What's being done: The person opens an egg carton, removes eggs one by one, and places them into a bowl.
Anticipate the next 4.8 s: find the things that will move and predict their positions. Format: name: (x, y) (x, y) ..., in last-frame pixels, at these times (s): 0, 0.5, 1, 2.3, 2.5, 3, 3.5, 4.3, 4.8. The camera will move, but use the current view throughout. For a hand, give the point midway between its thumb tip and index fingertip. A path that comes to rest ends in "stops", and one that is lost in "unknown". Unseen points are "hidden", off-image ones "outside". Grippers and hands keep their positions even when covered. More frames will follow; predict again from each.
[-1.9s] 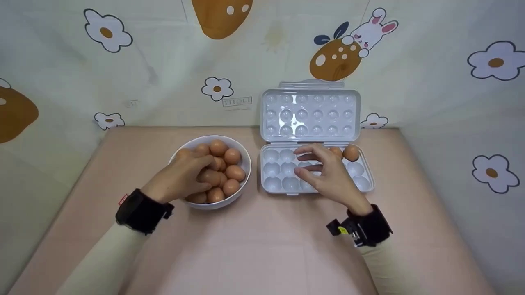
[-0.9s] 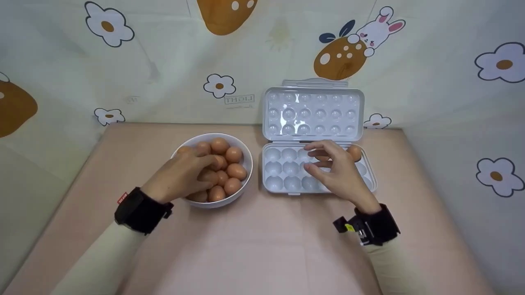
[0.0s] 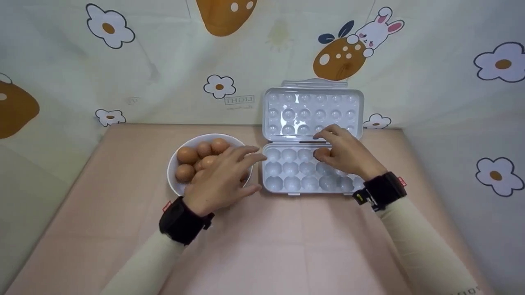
brown egg: (322, 153) (320, 153) (320, 153) (297, 166) (292, 169) (285, 176) (270, 168) (230, 157) (228, 161)
left hand: (258, 173) (274, 179) (276, 180) (278, 172) (279, 173) (283, 178) (267, 170) (229, 163) unknown
right hand: (311, 151) (313, 157) (316, 161) (294, 169) (289, 172) (284, 177) (291, 170) (304, 163) (305, 162)

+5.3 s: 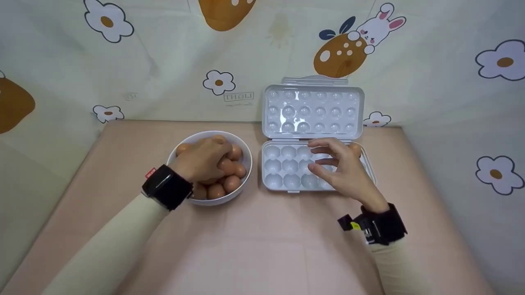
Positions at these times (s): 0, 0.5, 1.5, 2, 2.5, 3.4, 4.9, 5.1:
brown egg: (336, 151) (336, 151) (336, 151) (335, 151) (334, 151) (306, 158) (268, 163) (254, 156)
right hand: (306, 159) (320, 151) (327, 148) (326, 155) (329, 157) (303, 161) (298, 166) (308, 160)

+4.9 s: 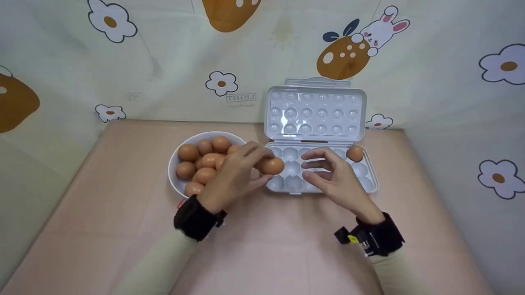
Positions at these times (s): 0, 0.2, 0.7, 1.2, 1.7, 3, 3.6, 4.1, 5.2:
brown egg: (271, 166) (257, 157) (242, 153) (242, 156) stops
brown egg: (354, 153) (354, 153) (354, 153) (354, 153) (354, 153) (354, 153) (352, 152) (352, 152) (322, 159)
left hand: (270, 169) (256, 160) (241, 156) (240, 160) (240, 163) (273, 170) (281, 184) (282, 188) (288, 174)
right hand: (300, 168) (310, 163) (316, 160) (314, 161) (313, 161) (343, 147) (344, 156) (349, 161) (319, 162)

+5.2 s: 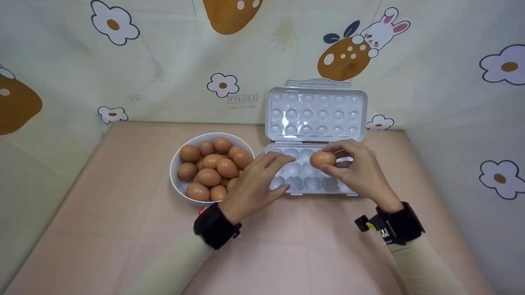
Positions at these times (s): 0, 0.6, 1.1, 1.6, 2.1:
brown egg: (323, 160) (302, 175) (293, 176) (253, 155) (226, 172)
left hand: (289, 175) (297, 181) (293, 180) (252, 159) (227, 174)
right hand: (320, 162) (299, 176) (294, 178) (300, 174) (303, 171)

